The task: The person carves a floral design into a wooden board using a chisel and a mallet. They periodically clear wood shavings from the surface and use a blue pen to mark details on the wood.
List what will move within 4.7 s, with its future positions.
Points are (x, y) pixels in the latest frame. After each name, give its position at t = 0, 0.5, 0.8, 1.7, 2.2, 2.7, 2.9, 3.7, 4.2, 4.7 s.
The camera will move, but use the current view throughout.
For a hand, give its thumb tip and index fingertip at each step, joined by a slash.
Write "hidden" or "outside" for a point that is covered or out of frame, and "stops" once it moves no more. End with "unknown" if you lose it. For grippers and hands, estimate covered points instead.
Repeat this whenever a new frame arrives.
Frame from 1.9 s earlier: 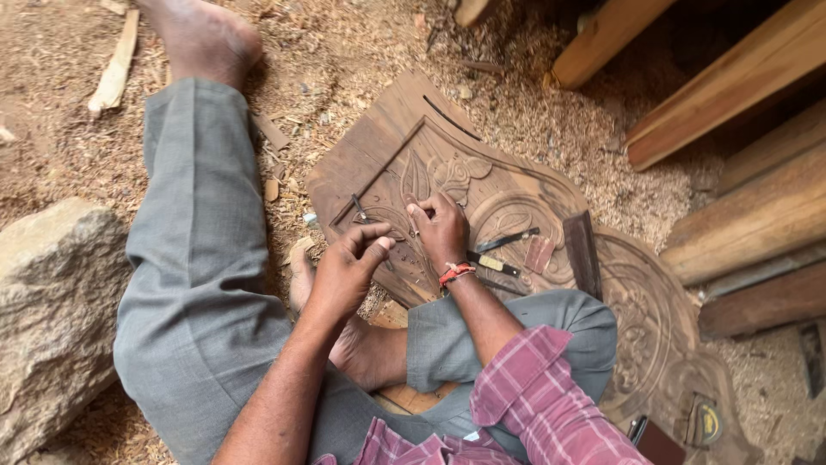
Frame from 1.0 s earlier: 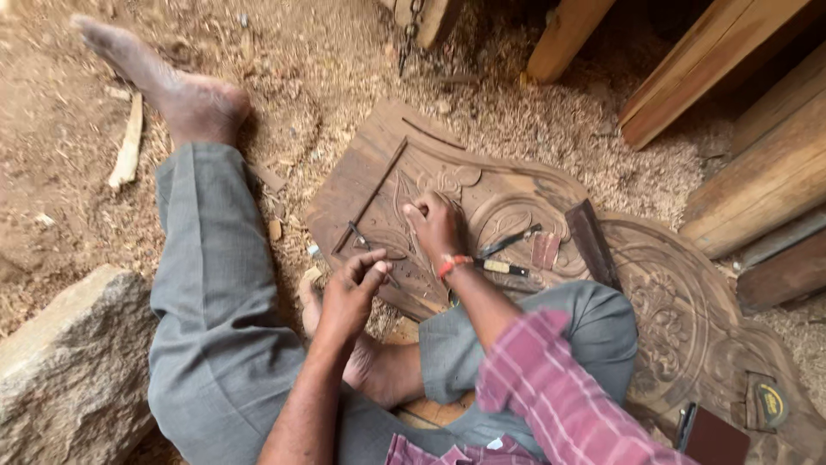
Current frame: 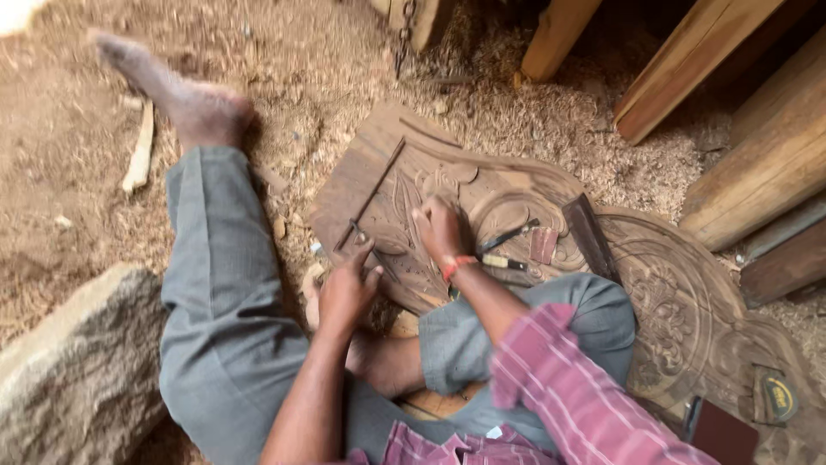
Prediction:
small thin metal chisel: (360, 235) (337, 247) (339, 249) (336, 250) (333, 248) (334, 245) (335, 246) (341, 249) stops
small folded sandpaper strip: hidden (402, 226) (352, 218) (366, 207) (399, 228) hidden hidden hidden hidden hidden
left hand: (380, 269)/(370, 239) (382, 268)/(368, 269) (381, 266)/(365, 267) (383, 266)/(367, 267) (384, 265)/(364, 271) (383, 271)/(363, 275) (377, 275)/(362, 264) (384, 273)/(371, 267) stops
right hand: (415, 211)/(424, 217) (398, 231)/(407, 226) (353, 225)/(360, 216) (364, 213)/(374, 207) (398, 230)/(403, 224) (371, 246)/(355, 234) (366, 243)/(351, 232) (368, 238)/(363, 236) (460, 224)/(451, 221) (427, 239)/(426, 238)

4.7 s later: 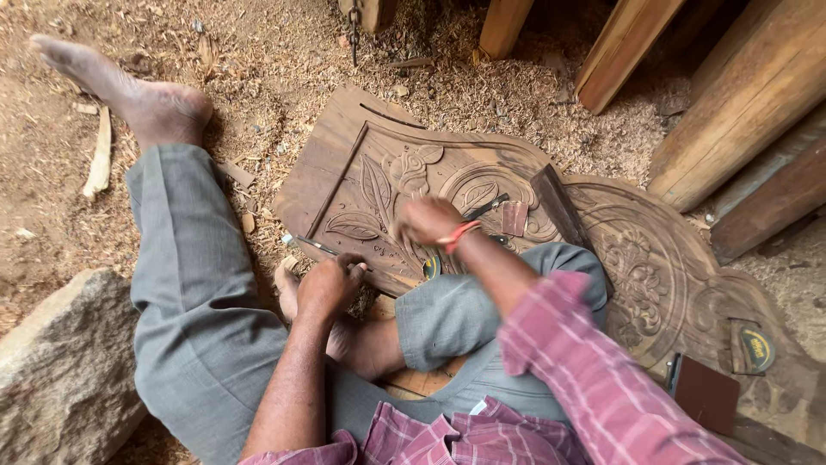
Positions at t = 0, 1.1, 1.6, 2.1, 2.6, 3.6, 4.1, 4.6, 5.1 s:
reddish-brown sandpaper piece: (514, 218) (503, 231) (530, 185) (528, 179) (525, 177) (524, 169) (492, 204) (425, 183) (428, 247)
black blade with tape-wrapped middle: (458, 232) (458, 232) (458, 232) (458, 232) (458, 232) (455, 190) stops
dark flat steel blade: (487, 207) (487, 207) (487, 207) (487, 207) (487, 207) (470, 176) stops
yellow and black tape measure: (432, 266) (432, 266) (437, 262) (441, 258) hidden hidden hidden hidden (473, 198)
left hand: (363, 265)/(357, 259) (393, 257)/(396, 251) (488, 247)/(490, 227) (429, 268)/(438, 261) (471, 245)/(485, 236) (492, 219)/(507, 199) (363, 259)/(364, 248) (341, 246)/(341, 238) (345, 245)/(344, 239)
right hand: (407, 229)/(406, 228) (514, 226)/(509, 202) (543, 186)/(548, 174) (542, 177)/(547, 172) (536, 174)/(542, 169) (538, 167)/(537, 157) (509, 197)/(493, 194) (422, 187)/(420, 184) (425, 247)/(417, 243)

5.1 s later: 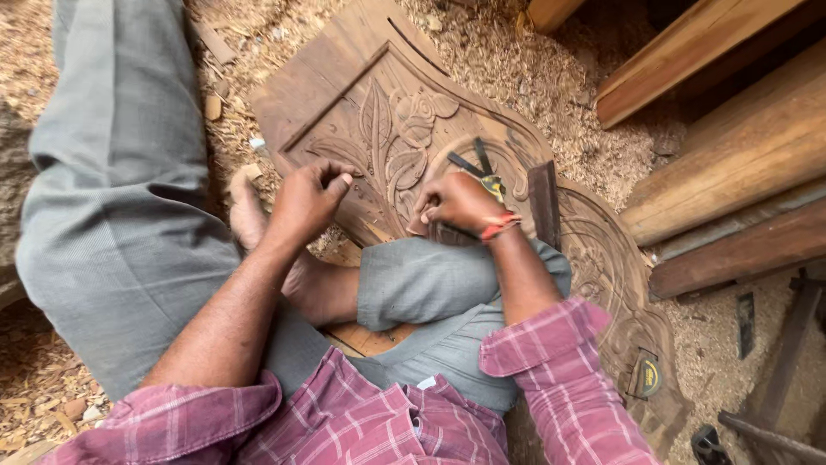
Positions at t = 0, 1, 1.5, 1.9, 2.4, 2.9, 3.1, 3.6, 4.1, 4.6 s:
reddish-brown sandpaper piece: (423, 216) (387, 223) (368, 149) (350, 157) (341, 152) (391, 195) (395, 152) (430, 178) (410, 154) (449, 137)
left hand: (347, 178)/(346, 171) (334, 203)/(330, 203) (327, 201)/(324, 198) (318, 203)/(317, 202) (320, 204)/(315, 205) (322, 203)/(315, 204) (335, 194)/(330, 168) (372, 226)/(342, 154) (368, 230)/(344, 155) (366, 233)/(345, 157)
right hand: (426, 216)/(420, 208) (396, 227)/(390, 222) (377, 156)/(373, 153) (368, 157)/(368, 155) (346, 159)/(349, 157) (399, 186)/(404, 182) (401, 153)/(404, 156) (432, 168)/(438, 169) (416, 152)/(419, 157) (456, 129)/(461, 135)

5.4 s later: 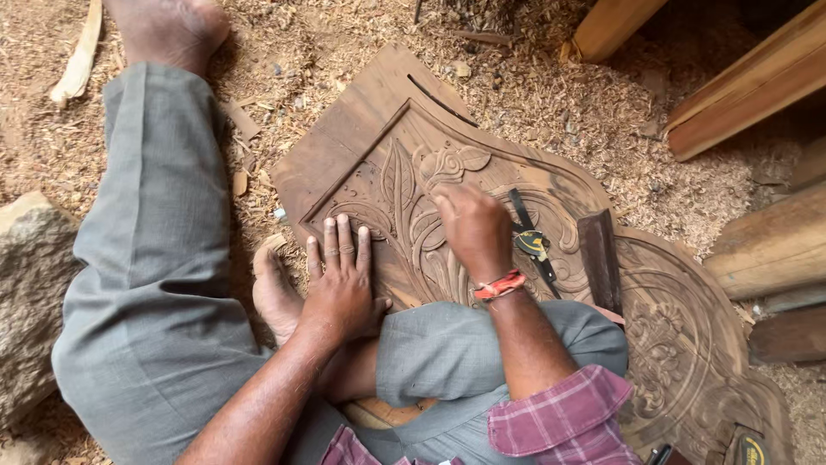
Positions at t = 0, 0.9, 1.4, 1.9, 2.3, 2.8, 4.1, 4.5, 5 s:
reddish-brown sandpaper piece: (432, 189) (408, 197) (397, 223) (397, 204) (434, 177) hidden (453, 207) (445, 209) (453, 197)
left hand: (389, 303)/(358, 227) (387, 304)/(353, 228) (386, 303)/(355, 228) (383, 306)/(350, 230) (386, 289)/(351, 232) (417, 249)/(408, 230) (449, 211)/(441, 204) (445, 213)/(433, 210) (452, 207)/(436, 207)
right hand: (438, 196)/(437, 191) (417, 194)/(424, 198) (396, 212)/(405, 221) (411, 197)/(410, 204) (447, 178)/(449, 172) (506, 196)/(505, 190) (555, 180)/(562, 171) (562, 182)/(568, 172) (558, 178)/(559, 168)

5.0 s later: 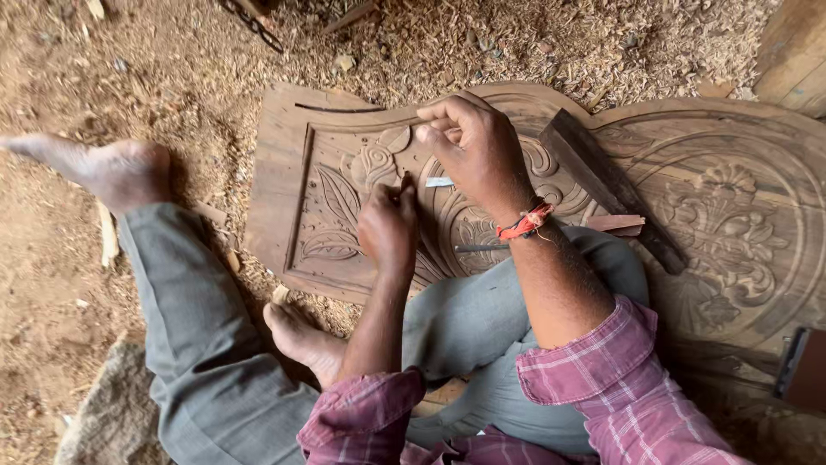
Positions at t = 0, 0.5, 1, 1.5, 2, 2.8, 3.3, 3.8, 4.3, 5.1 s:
reddish-brown sandpaper piece: (404, 182) hidden hidden hidden (331, 277) (328, 246) (386, 286) (319, 289) (246, 292) (399, 275)
left hand: (407, 192)/(395, 201) (408, 193)/(386, 193) (415, 218)/(398, 224) (327, 202)/(323, 203) (339, 287)/(332, 290) (324, 258)/(313, 258) (381, 303)/(387, 278) (412, 304)/(412, 284) (251, 289)/(253, 291) (323, 306)/(301, 282)
right hand: (418, 128)/(422, 115) (423, 130)/(427, 116) (421, 126)/(427, 114) (439, 104)/(443, 88) (527, 57)/(520, 56) (462, 75)/(455, 76) (439, 91)/(434, 92) (411, 109)/(408, 106) (535, 73)/(527, 72) (397, 271)/(394, 264)

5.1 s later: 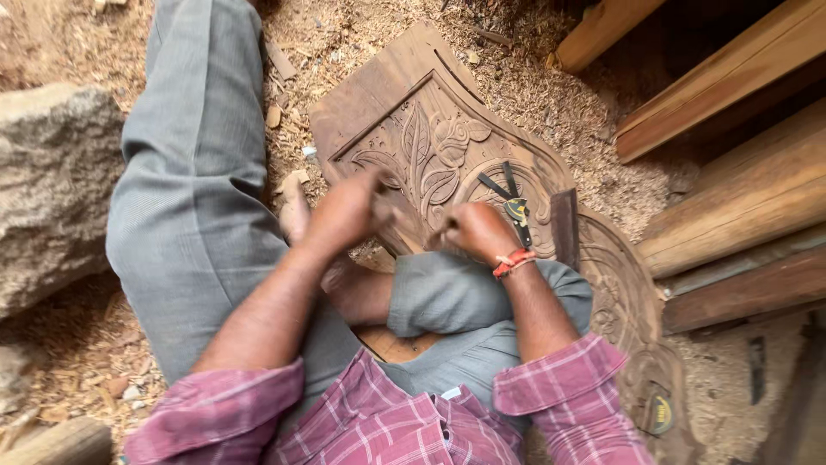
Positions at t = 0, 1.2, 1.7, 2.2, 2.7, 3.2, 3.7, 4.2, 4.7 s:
reddish-brown sandpaper piece: (436, 236) (401, 171) (353, 130) (367, 145) (377, 119) (414, 121) (399, 117) (442, 70) (429, 86)
left hand: (392, 210)/(386, 176) (443, 337)/(451, 345) (462, 337)/(459, 341) (461, 333)/(460, 339) (471, 335)/(459, 346) (466, 333)/(468, 339) (469, 336)/(461, 347) (473, 337)/(477, 343) (471, 332)/(474, 338)
right hand: (441, 232)/(439, 225) (409, 160)/(416, 158) (364, 121)/(368, 104) (368, 143)/(367, 140) (385, 121)/(382, 118) (420, 118)/(419, 121) (407, 115)/(409, 116) (441, 70)/(445, 84) (436, 89)/(438, 89)

